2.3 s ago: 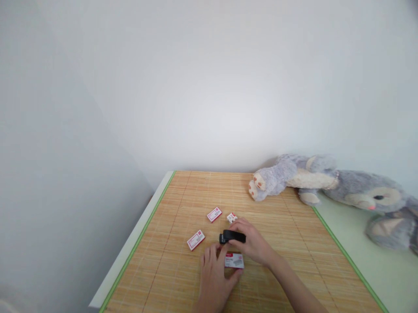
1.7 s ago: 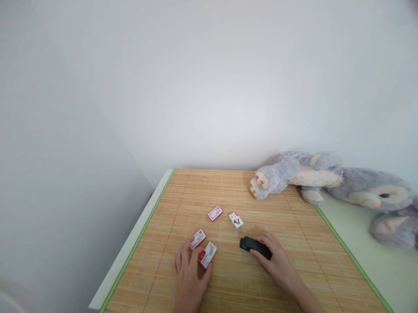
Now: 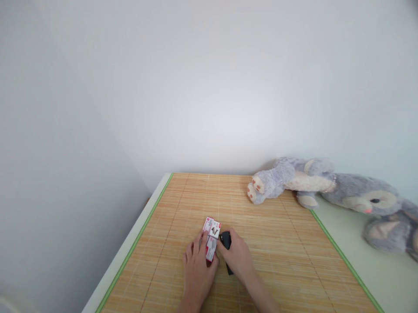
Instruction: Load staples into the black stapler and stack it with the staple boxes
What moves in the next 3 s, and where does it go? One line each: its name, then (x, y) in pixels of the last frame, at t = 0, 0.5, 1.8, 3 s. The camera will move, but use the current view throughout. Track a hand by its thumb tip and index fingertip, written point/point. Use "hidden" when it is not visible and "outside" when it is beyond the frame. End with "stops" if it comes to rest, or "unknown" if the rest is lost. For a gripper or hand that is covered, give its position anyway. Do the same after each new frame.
black stapler: (227, 248) (221, 242) (193, 232) (195, 233)
red and white staple box with grey picture: (211, 249) (211, 244) (185, 236) (185, 238)
red-bordered white staple box: (207, 226) (206, 225) (181, 220) (183, 220)
small white staple box with stapler picture: (215, 230) (213, 229) (187, 222) (189, 222)
left hand: (210, 254)/(209, 232) (208, 250)/(207, 232) (182, 240)/(181, 226) (227, 255)/(228, 234)
right hand: (221, 239)/(224, 236) (223, 251)/(222, 242) (196, 244)/(197, 231) (246, 260)/(245, 239)

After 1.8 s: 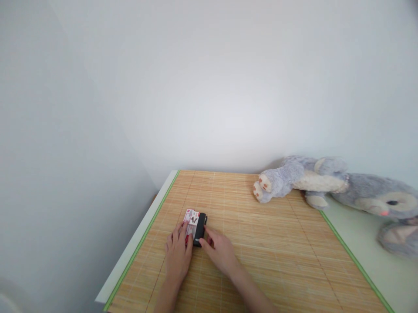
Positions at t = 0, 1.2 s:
left hand: (189, 236)/(188, 222) (233, 252)/(234, 231)
right hand: (203, 240)/(203, 227) (252, 258)/(251, 237)

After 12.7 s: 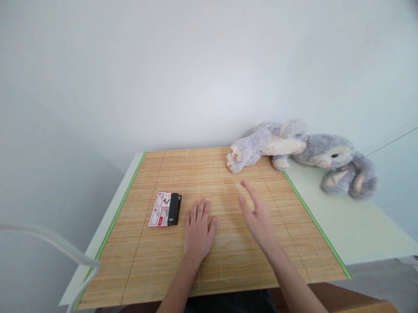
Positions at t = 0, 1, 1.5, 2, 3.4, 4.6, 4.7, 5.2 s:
black stapler: (174, 209) (174, 209) (175, 208) (208, 201) (224, 193) stops
red and white staple box with grey picture: (164, 217) (164, 217) (164, 217) (164, 217) (203, 225) (217, 216) (216, 216) (228, 214)
left hand: (213, 218)/(211, 201) (213, 219)/(210, 202) (175, 214)/(171, 207) (215, 220)/(219, 209) (199, 234)/(202, 220) (209, 225)/(210, 215) stops

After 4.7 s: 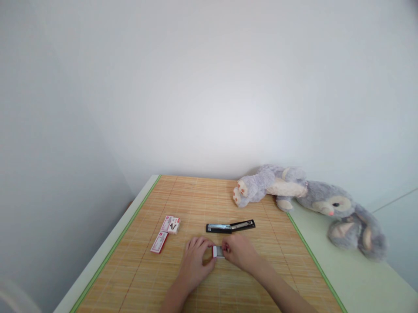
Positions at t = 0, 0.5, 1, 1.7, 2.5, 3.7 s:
black stapler: (230, 227) (230, 227) (230, 227) (234, 240) (233, 240) (220, 241)
red and white staple box with grey picture: (221, 251) (233, 252) (229, 253) stops
left hand: (213, 260)/(216, 249) (215, 261)/(218, 248) (213, 241)/(213, 230) (217, 250)/(218, 239) stops
right hand: (228, 252)/(226, 252) (245, 262)/(242, 247) (233, 258)/(229, 242) (224, 241)/(222, 242) (228, 243)/(228, 246) (221, 244)/(217, 238)

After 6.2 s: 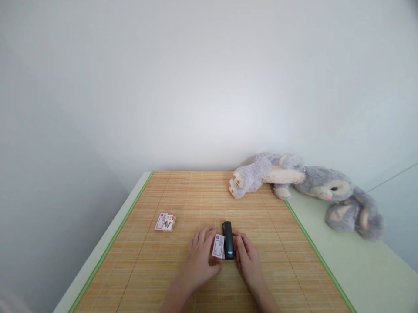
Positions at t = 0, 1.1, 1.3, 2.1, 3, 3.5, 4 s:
black stapler: (228, 240) (227, 240) (227, 240) (227, 240) (228, 240) (254, 237) (283, 235)
red-bordered white staple box: (161, 222) (153, 222) (197, 231) (220, 246) (218, 246) (246, 238) (276, 241)
small white staple box with stapler picture: (168, 223) (168, 223) (168, 223) (168, 223) (217, 227) (240, 225) (266, 223)
left hand: (218, 266)/(220, 233) (159, 227)/(154, 214) (194, 240)/(195, 221) (167, 219)/(167, 215) (211, 223)/(207, 213) (248, 242)/(234, 225) (265, 238)/(256, 221)
right hand: (240, 239)/(233, 236) (241, 237)/(234, 234) (240, 237)/(233, 235) (228, 262)/(237, 234) (224, 265)/(225, 226) (255, 255)/(248, 226) (282, 257)/(277, 227)

